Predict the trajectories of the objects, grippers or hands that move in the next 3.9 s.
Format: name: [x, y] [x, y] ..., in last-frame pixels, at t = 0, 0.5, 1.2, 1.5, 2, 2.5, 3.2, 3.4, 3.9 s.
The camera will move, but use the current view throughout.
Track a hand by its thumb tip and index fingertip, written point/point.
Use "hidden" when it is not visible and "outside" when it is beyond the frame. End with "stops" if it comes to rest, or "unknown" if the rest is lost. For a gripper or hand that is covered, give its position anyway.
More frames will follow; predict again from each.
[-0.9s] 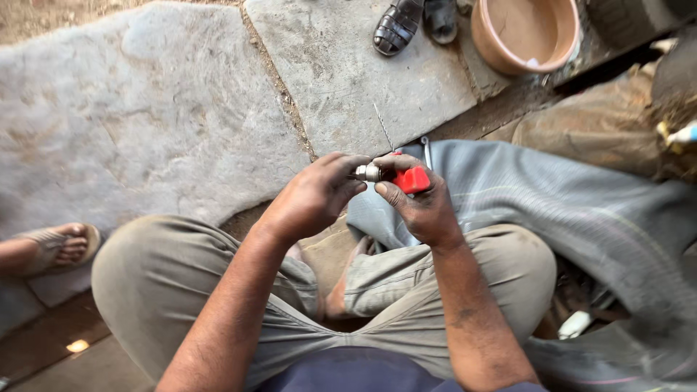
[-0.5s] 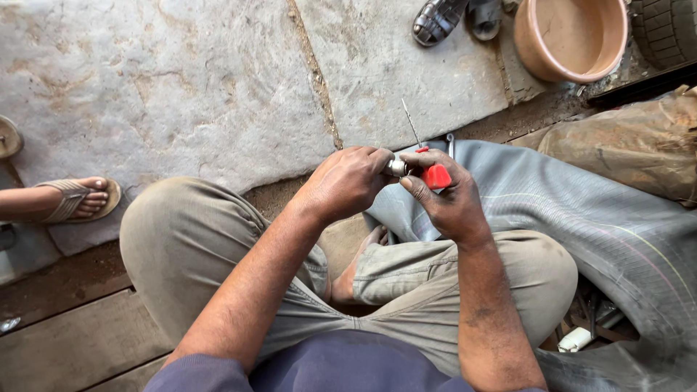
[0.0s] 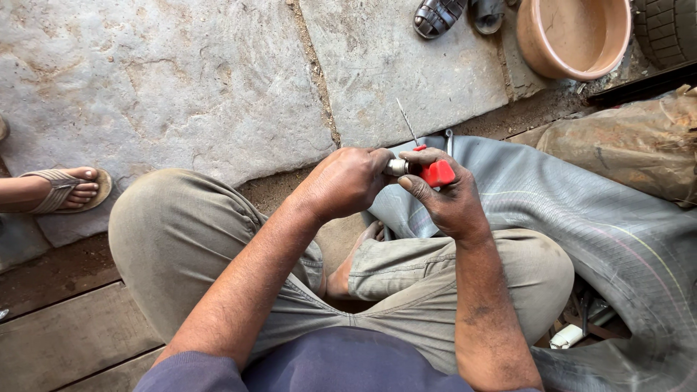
red-handled screwdriver: [431, 166] [434, 163] [429, 162] [430, 161] [431, 161] [427, 158] [456, 145] [455, 150] [393, 157]
small silver metal fitting: [395, 167] [399, 166] [394, 165] [395, 164] [397, 163] [393, 159] [393, 138] [402, 114] [324, 136]
left hand: [394, 179]/[383, 171] [399, 184]/[393, 178] [394, 181]/[389, 169] [391, 176]/[391, 164] [393, 175]/[394, 163] [394, 172]/[394, 152] [403, 149]/[401, 131] [403, 128]/[399, 109] [326, 148]/[327, 136]
right hand: [401, 182]/[404, 158] [403, 182]/[407, 155] [398, 181]/[399, 155] [398, 179]/[401, 155] [399, 178]/[402, 153] [399, 174]/[402, 151] [425, 155]/[432, 133] [427, 162]/[434, 141] [378, 166]/[388, 153]

